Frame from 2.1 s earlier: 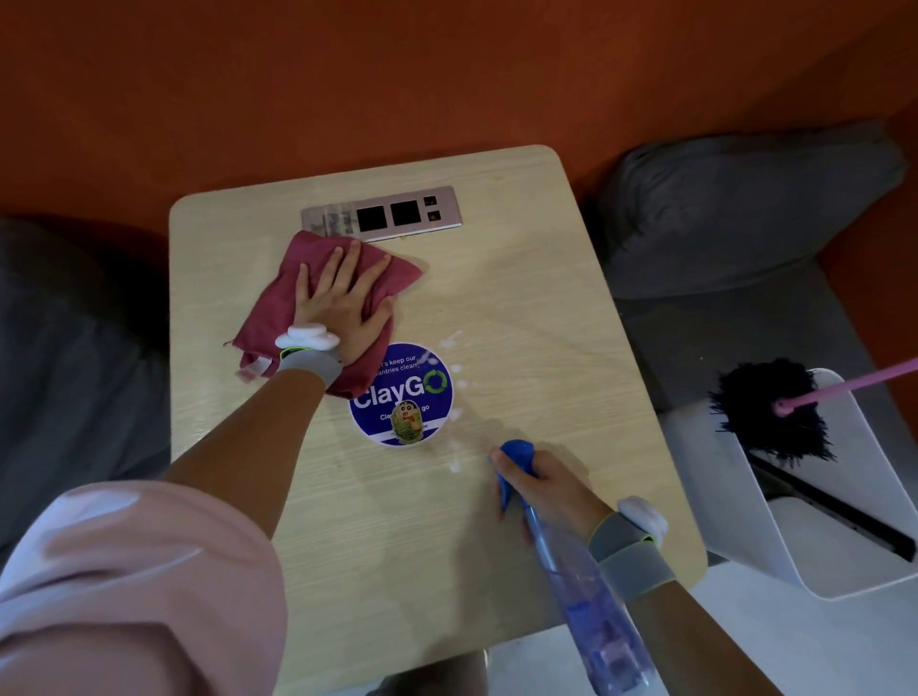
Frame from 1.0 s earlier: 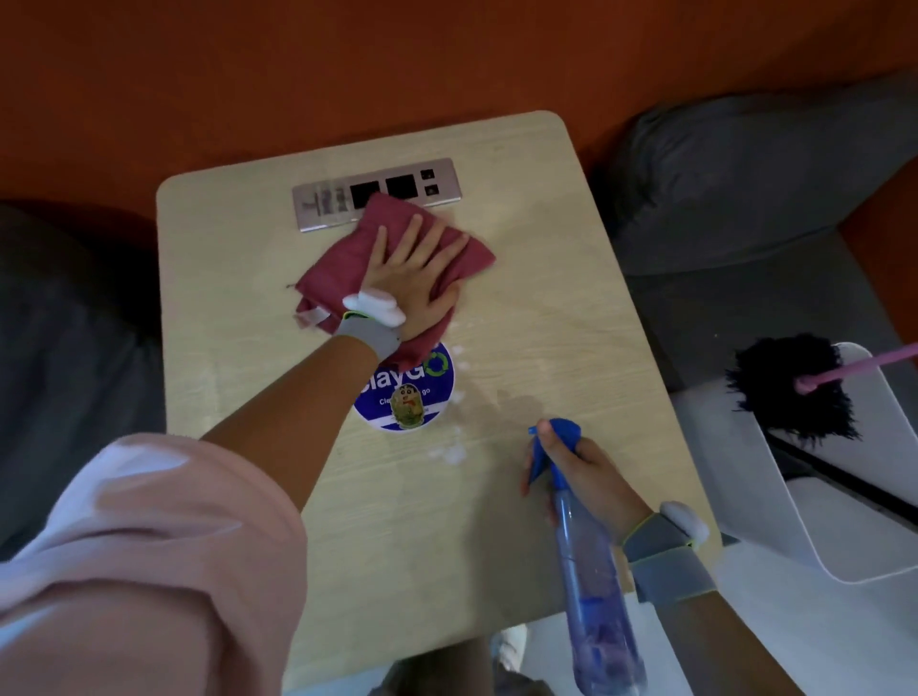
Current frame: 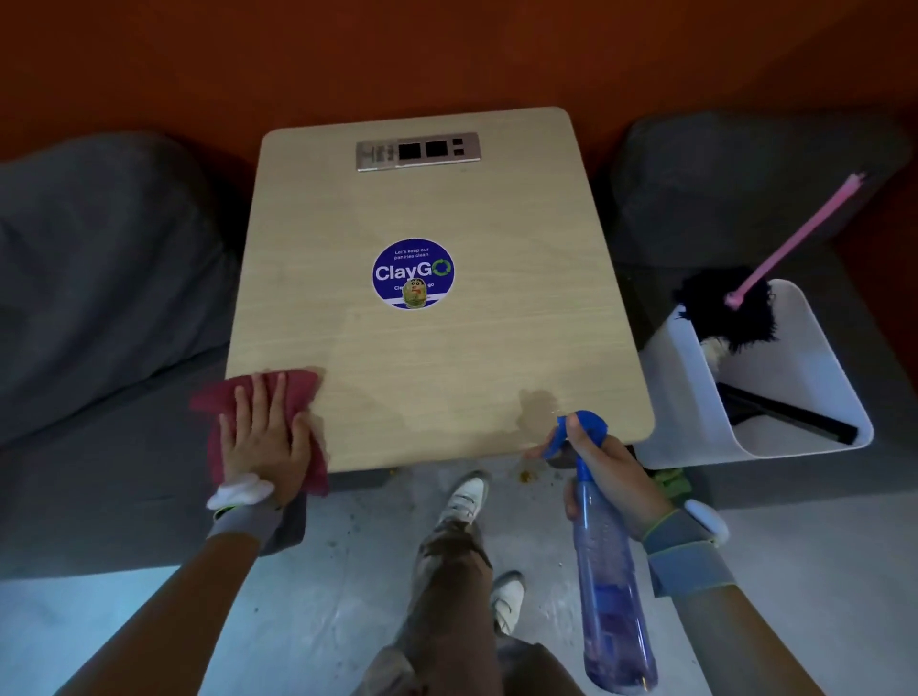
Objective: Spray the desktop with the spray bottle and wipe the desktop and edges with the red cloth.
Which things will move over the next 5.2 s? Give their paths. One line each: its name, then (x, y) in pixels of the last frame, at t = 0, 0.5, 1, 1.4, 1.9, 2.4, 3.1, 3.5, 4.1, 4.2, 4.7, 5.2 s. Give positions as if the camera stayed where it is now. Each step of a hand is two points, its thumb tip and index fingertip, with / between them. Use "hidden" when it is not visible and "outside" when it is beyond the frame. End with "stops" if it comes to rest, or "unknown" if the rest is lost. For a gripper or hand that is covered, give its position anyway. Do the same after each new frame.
red cloth: (262, 426) (428, 343) (448, 216) (435, 195) (435, 193) (438, 190) (521, 146) (551, 258) (289, 361) (272, 374) (262, 386) (275, 372)
blue spray bottle: (605, 557) (606, 425) (586, 265) (586, 241) (595, 258) (596, 289) (616, 288) (623, 356) (563, 605) (546, 634) (398, 616) (336, 561)
left hand: (297, 416)/(276, 377) (477, 323)/(461, 287) (491, 202)/(483, 173) (474, 173)/(458, 144) (474, 172)/(459, 143) (478, 173)/(459, 146) (565, 142)/(568, 119) (598, 275)/(609, 251) (338, 352)/(338, 315) (316, 365)/(317, 325) (287, 385)/(295, 339) (295, 371)/(295, 331)
right hand: (569, 415)/(546, 453) (577, 305)/(559, 344) (555, 177)/(542, 212) (554, 157)/(554, 199) (559, 177)/(563, 213) (555, 204)/(554, 249) (601, 203)/(587, 248) (612, 254)/(596, 294) (548, 463)/(533, 507) (526, 494)/(511, 536) (365, 514)/(368, 544) (281, 492)/(290, 509)

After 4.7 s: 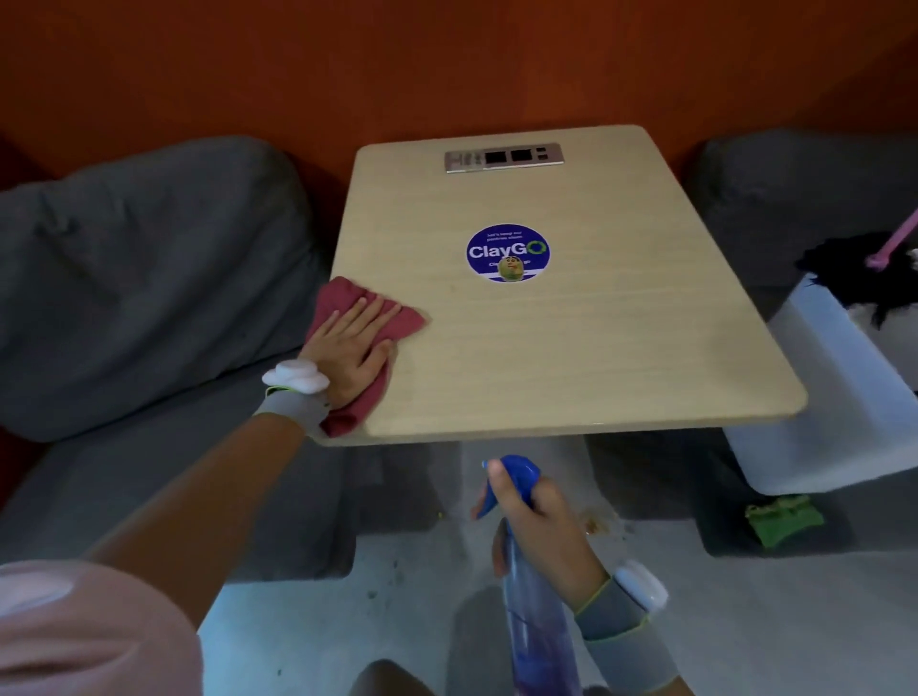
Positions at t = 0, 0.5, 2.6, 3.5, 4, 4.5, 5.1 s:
red cloth: (359, 344) (367, 339) (363, 379) (357, 350) (348, 314) (341, 287) (348, 447)
blue spray bottle: (534, 591) (432, 544) (503, 558) (583, 539) (637, 533) (649, 531) (499, 567)
left hand: (388, 339)/(393, 302) (391, 334)/(392, 296) (390, 372)/(405, 342) (401, 334)/(424, 323) unknown
right hand: (490, 459)/(486, 506) (384, 441)/(386, 470) (484, 489)/(500, 473) (583, 459)/(596, 476) (654, 457)/(661, 466) (664, 454)/(672, 461) (477, 502)/(494, 511)

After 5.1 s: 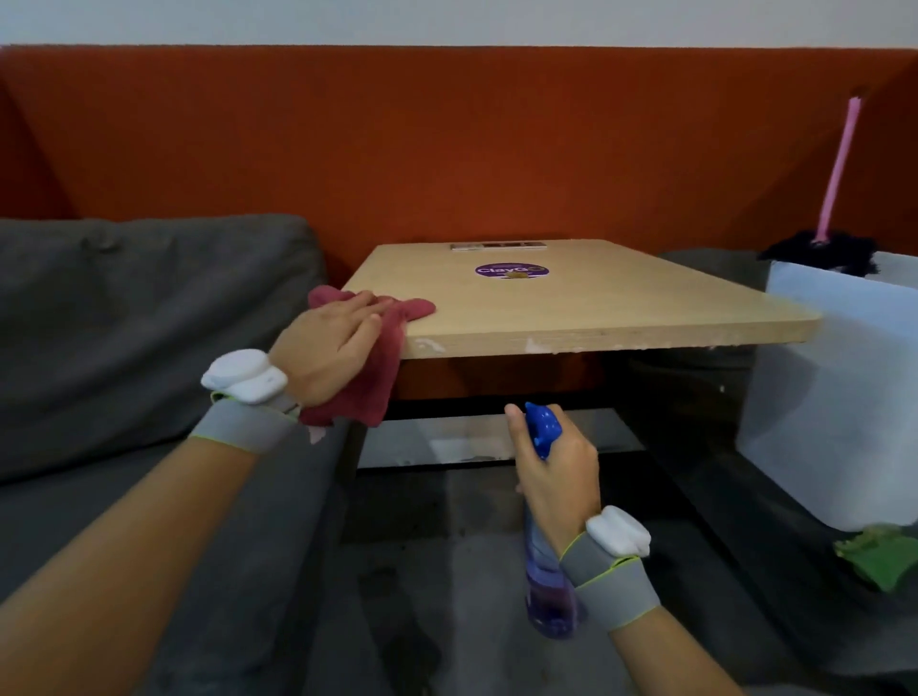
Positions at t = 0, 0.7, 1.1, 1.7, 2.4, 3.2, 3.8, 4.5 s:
red cloth: (361, 359) (375, 369) (454, 358) (587, 350) (717, 339) (741, 357) (652, 404) (661, 345)
blue spray bottle: (546, 524) (567, 537) (575, 528) (652, 518) (774, 544) (774, 564) (745, 584) (679, 578)
left hand: (378, 312)/(401, 293) (405, 368)/(378, 314) (500, 335)/(473, 318) (622, 329)/(613, 319) (762, 326)/(749, 312) (787, 365)/(802, 351) (725, 408)/(696, 378) (709, 275)/(703, 305)
right hand: (512, 412)/(531, 445) (529, 435)/(541, 462) (543, 428)/(556, 457) (629, 416)/(633, 442) (752, 434)/(762, 471) (750, 451)/(760, 489) (714, 467)/(720, 501) (646, 460)/(655, 495)

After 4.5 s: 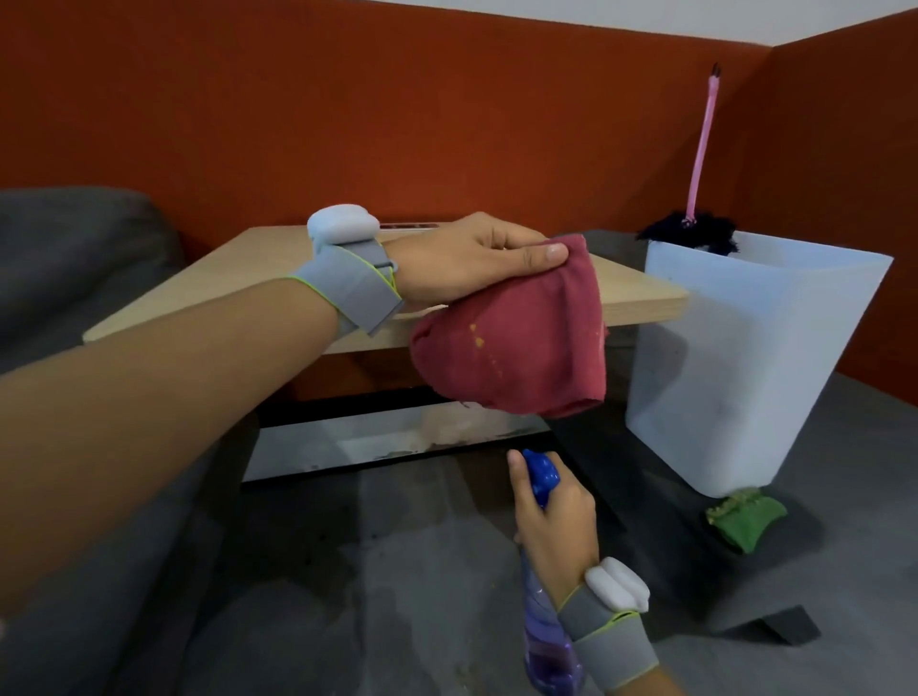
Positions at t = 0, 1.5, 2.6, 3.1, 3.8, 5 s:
red cloth: (516, 333) (474, 339) (603, 299) (330, 329) (219, 343) (253, 278)
blue spray bottle: (546, 581) (597, 505) (594, 536) (475, 539) (364, 528) (496, 225)
left hand: (558, 253)/(558, 286) (545, 291)/(526, 270) (675, 302)/(671, 267) (418, 312)/(400, 292) (285, 298)/(306, 271) (279, 271)/(296, 262)
right hand: (514, 457)/(526, 492) (590, 384)/(588, 410) (582, 418)/(590, 451) (464, 420)/(471, 457) (344, 415)/(358, 447) (408, 138)/(439, 206)

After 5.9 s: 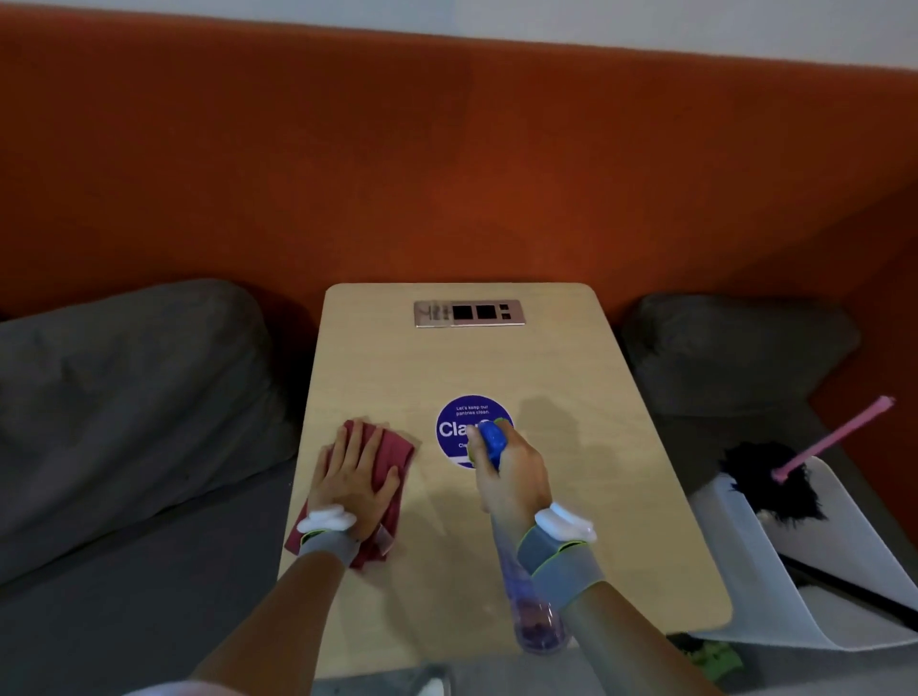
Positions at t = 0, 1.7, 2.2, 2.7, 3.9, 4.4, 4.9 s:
red cloth: (359, 488) (597, 526) (493, 480) (387, 354) (591, 302) (543, 295) (365, 293)
blue spray bottle: (519, 542) (699, 596) (625, 516) (550, 381) (633, 374) (600, 371) (539, 362)
left hand: (390, 468)/(374, 426) (648, 549)/(648, 499) (522, 468)/(526, 438) (401, 333)/(385, 313) (621, 301)/(632, 286) (562, 293)/(570, 284) (381, 305)/(381, 285)
right hand: (465, 425)/(480, 444) (685, 460)/(689, 500) (588, 393)/(593, 426) (508, 297)/(520, 321) (611, 303)/(615, 329) (573, 298)/(576, 325) (505, 283)/(511, 313)

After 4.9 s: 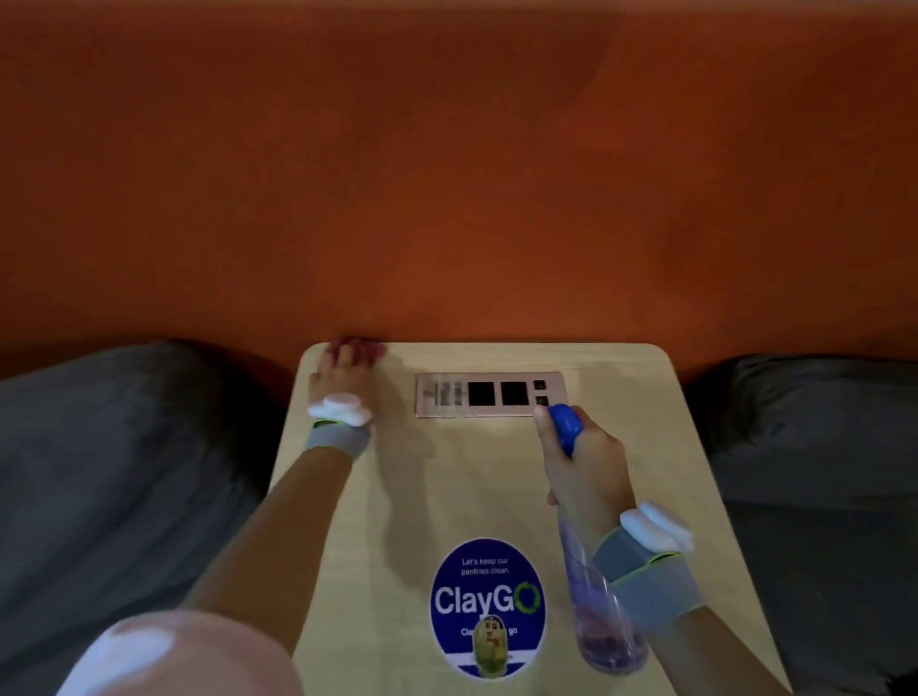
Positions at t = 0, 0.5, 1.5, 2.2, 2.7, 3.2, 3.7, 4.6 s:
red cloth: (351, 362) (461, 394) (364, 450) outside outside outside outside outside
blue spray bottle: (590, 545) (570, 538) (681, 660) outside outside outside stops
left hand: (372, 379)/(374, 347) (466, 400)/(460, 363) (393, 481)/(374, 436) outside outside outside outside outside
right hand: (539, 411)/(548, 434) (515, 405)/(528, 432) (671, 513)/(657, 526) outside outside outside outside outside

